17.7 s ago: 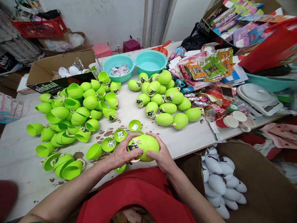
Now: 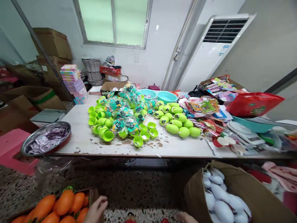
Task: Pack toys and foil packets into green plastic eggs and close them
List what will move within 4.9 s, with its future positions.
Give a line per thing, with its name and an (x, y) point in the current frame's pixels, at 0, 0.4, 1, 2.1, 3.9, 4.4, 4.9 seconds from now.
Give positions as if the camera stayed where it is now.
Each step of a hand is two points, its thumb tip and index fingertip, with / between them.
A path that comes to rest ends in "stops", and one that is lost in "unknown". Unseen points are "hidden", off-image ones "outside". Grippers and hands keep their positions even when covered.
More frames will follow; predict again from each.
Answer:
teal toy in clear bag: (132, 126) (132, 126) (150, 131) (155, 134) (157, 140) (159, 137) (151, 133)

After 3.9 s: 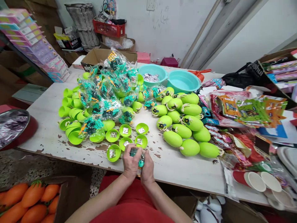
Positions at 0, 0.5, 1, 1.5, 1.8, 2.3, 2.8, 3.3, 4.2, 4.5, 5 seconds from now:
teal toy in clear bag: (139, 157) (144, 154) (137, 139) (144, 146) (150, 154) (153, 150) (152, 145) (146, 144) (137, 140) (136, 144) (133, 148)
green egg bottom half with foil packet: (141, 142) (141, 142) (143, 142) (147, 151) (152, 159) (157, 154) (152, 151) (145, 149) (133, 145) (132, 149) (129, 155)
green egg top half with sticker and cord: (76, 138) (76, 138) (76, 138) (76, 138) (76, 138) (76, 138) (76, 138) (76, 138) (76, 138) (76, 138) (85, 152)
left hand: (140, 148)/(138, 150) (150, 149)/(148, 143) (141, 132)/(139, 132) (150, 136)/(147, 136) (164, 150)/(161, 151) (170, 142)/(161, 143) (160, 132)/(162, 128) (154, 136)/(154, 131) (102, 133)/(104, 131) (80, 142)/(79, 141) (75, 147)/(77, 150)
right hand: (148, 151)/(142, 151) (147, 145)/(148, 144) (142, 150)/(150, 137) (144, 155)/(151, 142) (147, 161)/(152, 142) (149, 160)/(155, 140) (148, 155)/(152, 140) (142, 155)/(146, 132) (128, 145)/(132, 136) (126, 148)/(131, 140) (122, 154)/(127, 145)

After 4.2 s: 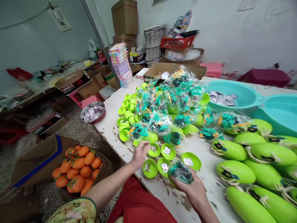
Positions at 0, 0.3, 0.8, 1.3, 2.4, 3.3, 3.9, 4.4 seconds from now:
teal toy in clear bag: (181, 172) (175, 174) (169, 176) (175, 183) (184, 211) hidden hidden hidden
green egg bottom half with foil packet: (177, 178) (171, 180) (166, 184) (171, 191) outside outside outside outside
green egg top half with sticker and cord: (124, 134) (124, 134) (125, 151) (129, 151) (171, 200) (181, 208) (184, 216) (182, 218)
left hand: (148, 146)/(148, 143) (126, 141)/(125, 140) (121, 143)/(121, 146) (133, 154)/(127, 142) (173, 214)/(178, 188) (185, 222)/(189, 198) outside/(193, 207) outside/(191, 206)
right hand: (173, 176)/(177, 167) (168, 177)/(173, 168) (162, 180)/(167, 172) (167, 188)/(171, 178) outside/(171, 194) outside/(190, 196) outside/(193, 198) outside/(192, 201)

